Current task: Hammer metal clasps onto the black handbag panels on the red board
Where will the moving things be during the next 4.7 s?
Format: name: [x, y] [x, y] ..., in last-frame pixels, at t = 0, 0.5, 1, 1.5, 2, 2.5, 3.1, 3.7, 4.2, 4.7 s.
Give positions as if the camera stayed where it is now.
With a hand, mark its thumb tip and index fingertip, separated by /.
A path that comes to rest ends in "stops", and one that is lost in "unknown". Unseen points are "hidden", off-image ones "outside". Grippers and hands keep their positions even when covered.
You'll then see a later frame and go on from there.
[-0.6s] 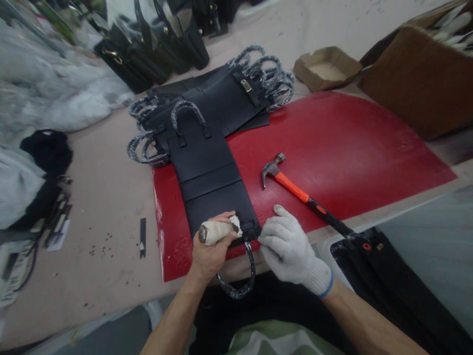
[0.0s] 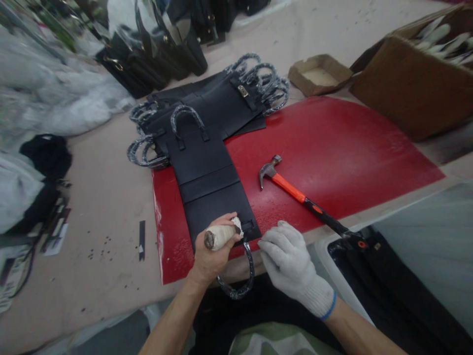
claw hammer with orange and black handle: [299, 196] [299, 196] [299, 196] [299, 196] [299, 196] [299, 196] [300, 197] [320, 191] hidden [325, 236]
punch tool wrapped in white tape: [222, 235] [228, 234] [228, 234] [231, 242] [228, 237] [232, 237] [240, 226] [244, 221] stops
left hand: [239, 233]/[234, 226] [244, 232]/[238, 224] [245, 232]/[238, 225] [244, 236]/[240, 228] [244, 234]/[240, 227] [244, 232]/[241, 226] [247, 228]/[249, 223] [248, 229]/[248, 229] stops
right hand: [267, 248]/[258, 247] [268, 249]/[259, 248] [268, 249]/[258, 248] [269, 245]/[260, 242] [264, 231]/[256, 227] [264, 231]/[256, 227] [297, 208]/[300, 192] [317, 203]/[305, 203] [434, 293]/[386, 238] [353, 281]/[340, 269]

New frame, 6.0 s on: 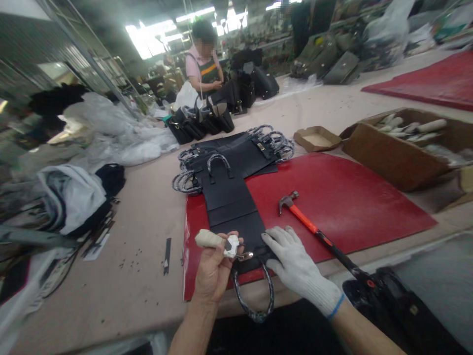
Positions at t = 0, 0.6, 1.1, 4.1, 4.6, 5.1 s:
punch tool wrapped in white tape: [217, 242] [204, 271] [193, 274] hidden [146, 265] [146, 265]
left hand: [222, 243]/[225, 237] [205, 282]/[213, 273] [194, 282]/[204, 269] unknown
right hand: [275, 259]/[262, 238] [271, 256]/[261, 237] [269, 255]/[260, 237] [268, 248]/[260, 235] [266, 252]/[257, 241] [255, 252]/[254, 254]

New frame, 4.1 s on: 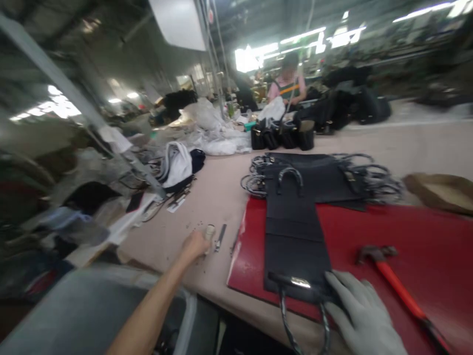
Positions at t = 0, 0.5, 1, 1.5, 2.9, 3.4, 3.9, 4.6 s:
right hand: [333, 297]/[326, 277] [333, 300]/[322, 281] [317, 292]/[315, 292] [316, 283]/[313, 289] [314, 281]/[298, 276] unknown

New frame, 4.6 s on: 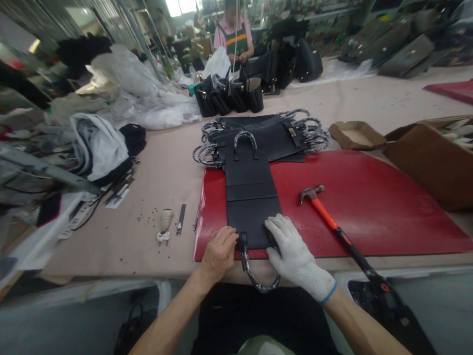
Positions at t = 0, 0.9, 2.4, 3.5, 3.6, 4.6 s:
flat dark metal punch: [181, 219] [183, 214] [215, 225] [243, 235] stops
left hand: [233, 240]/[241, 237] [181, 214]/[180, 216] [219, 227]/[218, 224] [248, 236]/[247, 231] [248, 237]/[248, 231] [248, 234]/[251, 231]

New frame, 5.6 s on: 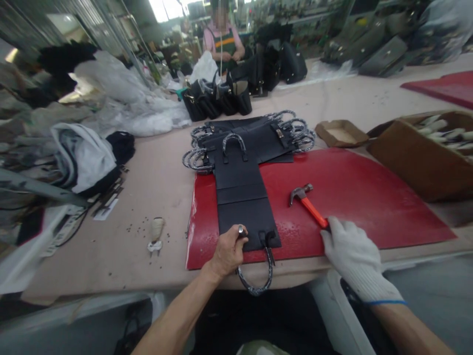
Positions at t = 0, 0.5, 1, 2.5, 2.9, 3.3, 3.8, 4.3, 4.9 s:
claw hammer with orange and black handle: [322, 222] [330, 204] [344, 225] [304, 222] stops
flat dark metal punch: [242, 233] [244, 230] [243, 229] [235, 232] [234, 238] [229, 231] [234, 235] [236, 237] [240, 236]
left hand: [242, 236]/[247, 233] [242, 236]/[247, 233] [242, 236]/[247, 233] [239, 235]/[243, 232] [238, 238]/[241, 237] [233, 233]/[236, 231] [239, 236]/[240, 233] [242, 237]/[244, 235] [244, 236]/[246, 235]
right hand: [326, 228]/[331, 221] [327, 211]/[320, 213] [310, 244]/[303, 243] [270, 234]/[262, 222] stops

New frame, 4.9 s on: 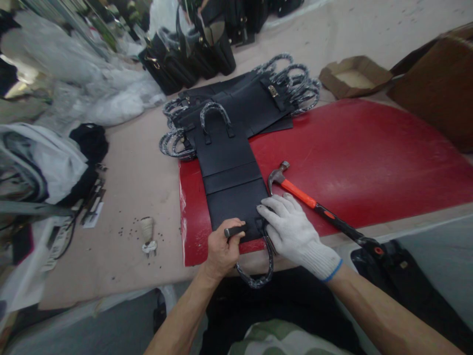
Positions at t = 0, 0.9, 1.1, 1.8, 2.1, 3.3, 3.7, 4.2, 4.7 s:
claw hammer with orange and black handle: [310, 203] [309, 196] [320, 201] [299, 268] [336, 248] [312, 203] stops
flat dark metal punch: [235, 231] [243, 222] [244, 224] [244, 222] [245, 221] [180, 215] [173, 220] hidden hidden
left hand: [239, 229]/[242, 228] [242, 229]/[248, 225] [243, 228]/[248, 224] [243, 228]/[249, 224] [243, 228]/[249, 225] [187, 216]/[188, 212] [171, 227]/[172, 228] [179, 217]/[182, 218] [175, 218]/[176, 219]
right hand: [271, 224]/[258, 209] [318, 208]/[315, 197] [320, 204]/[316, 200] [318, 267]/[313, 264] [329, 266]/[322, 256] [261, 229]/[251, 212] stops

